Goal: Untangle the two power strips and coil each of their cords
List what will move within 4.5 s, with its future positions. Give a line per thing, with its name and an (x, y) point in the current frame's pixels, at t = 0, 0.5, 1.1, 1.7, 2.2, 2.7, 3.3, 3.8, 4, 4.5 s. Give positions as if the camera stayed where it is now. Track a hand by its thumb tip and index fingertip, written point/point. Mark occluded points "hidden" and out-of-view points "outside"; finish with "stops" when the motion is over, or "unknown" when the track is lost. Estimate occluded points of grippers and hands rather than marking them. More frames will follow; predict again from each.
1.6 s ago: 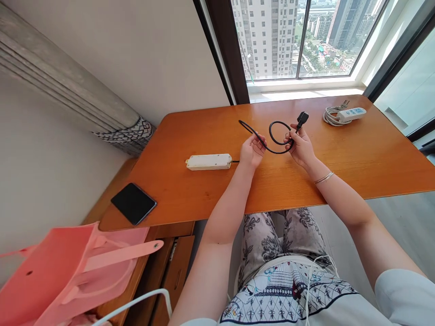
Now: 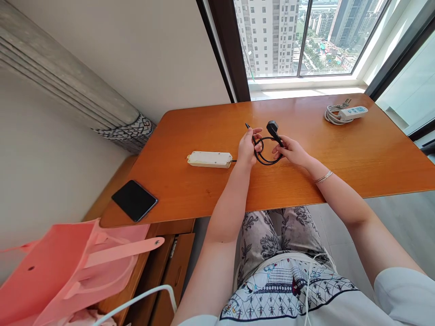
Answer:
cream power strip with black cord: (210, 159) (210, 159) (210, 159) (210, 159) (209, 159) (210, 158) (212, 159) (224, 159) (226, 158) (228, 158)
left hand: (252, 124)/(260, 130) (269, 135)/(272, 137) (277, 146)/(278, 149) (274, 150)/(272, 155) (281, 137)/(273, 150) (278, 134)/(273, 146) (266, 123)/(267, 141) (273, 133)/(277, 142) (273, 139)/(272, 137) (279, 149)/(281, 140)
right hand: (274, 149)/(271, 141) (278, 140)/(278, 143) (276, 142)/(281, 145) (274, 147)/(273, 146) (276, 144)/(271, 139) (275, 154)/(279, 147) (277, 140)/(278, 144) (282, 134)/(281, 137) (283, 136)/(280, 140) (280, 141)/(277, 143)

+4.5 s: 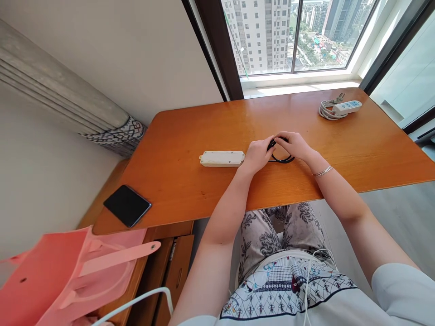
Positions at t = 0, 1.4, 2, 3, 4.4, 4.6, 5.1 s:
cream power strip with black cord: (222, 158) (227, 158) (228, 157) (239, 164) stops
left hand: (274, 147)/(276, 138) (270, 150)/(273, 139) (265, 131)/(266, 143) (272, 138)/(277, 143) (285, 174)/(278, 135) (274, 153)/(279, 134) (276, 162)/(288, 160)
right hand: (275, 139)/(272, 141) (275, 126)/(282, 137) (275, 127)/(278, 136) (285, 116)/(285, 131) (279, 131)/(282, 141) stops

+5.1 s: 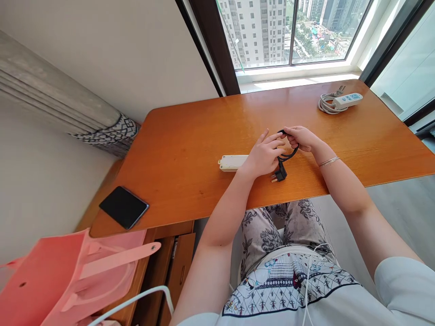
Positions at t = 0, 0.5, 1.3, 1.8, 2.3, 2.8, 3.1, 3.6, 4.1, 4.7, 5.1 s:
cream power strip with black cord: (237, 163) (241, 164) (235, 154) (270, 161) (276, 172) (283, 178) (284, 178) (290, 178) stops
left hand: (275, 159)/(287, 156) (284, 167)/(285, 163) (269, 139)/(266, 143) (230, 120)/(235, 129) (248, 131)/(248, 135) (262, 136)/(262, 130) (267, 137)/(267, 124) (273, 138)/(273, 128) (269, 138)/(268, 132) (272, 142)/(265, 139) (271, 143)/(265, 141)
right hand: (278, 127)/(282, 137) (274, 137)/(279, 143) (273, 123)/(270, 136) (268, 169)/(265, 160) (264, 143)/(263, 151) (274, 128)/(272, 136) (274, 127)/(274, 135) (273, 123)/(275, 136) (270, 128)/(272, 133) (269, 134)/(268, 137) (271, 142)/(268, 140)

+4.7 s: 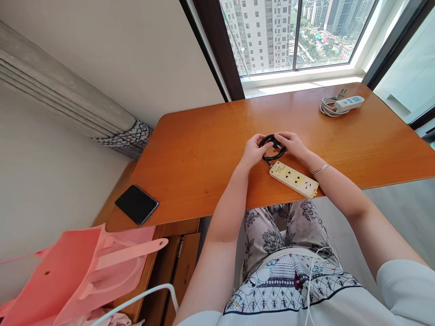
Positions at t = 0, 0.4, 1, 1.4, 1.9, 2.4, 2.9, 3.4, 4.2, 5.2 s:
cream power strip with black cord: (294, 179) (292, 178) (294, 178) (295, 177) (292, 173) (294, 174) (291, 171) (283, 159) (284, 146) (286, 130)
left hand: (275, 144)/(268, 141) (273, 145)/(267, 143) (272, 143)/(266, 141) (270, 141)/(264, 140) (267, 135)/(261, 134) (263, 132)/(269, 135) (259, 130)/(261, 132) (261, 129)/(256, 124) (274, 155)/(272, 133) (277, 142)/(269, 133)
right hand: (271, 136)/(270, 139) (273, 144)/(270, 142) (272, 145)/(269, 137) (271, 142)/(270, 134) (276, 137)/(275, 138) (276, 137)/(273, 134) (274, 139)/(276, 138) (283, 170)/(280, 155) (287, 135)/(281, 135) (281, 126)/(283, 129)

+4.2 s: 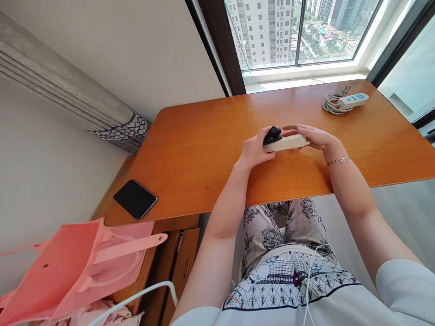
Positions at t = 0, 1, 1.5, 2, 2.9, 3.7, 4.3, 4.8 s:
cream power strip with black cord: (285, 143) (287, 127) (282, 129) (283, 132) (281, 130) (325, 125) (383, 126) (381, 129)
left hand: (274, 153)/(273, 130) (278, 139)/(270, 130) (266, 135)/(271, 134) (267, 135)/(267, 135) (259, 130)/(263, 131) (266, 135)/(268, 135) (271, 142)/(272, 140) (271, 145)/(273, 142)
right hand: (288, 132)/(282, 132) (283, 123)/(284, 126) (282, 129)/(285, 121) (289, 125)/(297, 112) (269, 154)/(266, 142) (309, 141)/(308, 139) (357, 144)/(359, 142) (354, 145)/(350, 143)

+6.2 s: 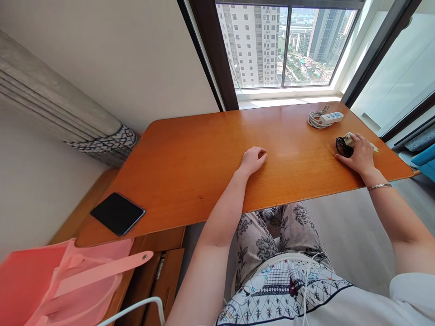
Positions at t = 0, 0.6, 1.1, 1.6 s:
cream power strip with black cord: (361, 143) (361, 144) (348, 143) (347, 142)
right hand: (337, 154)/(349, 134) (343, 141)/(339, 135) (334, 142)/(328, 139) (333, 137)/(335, 129)

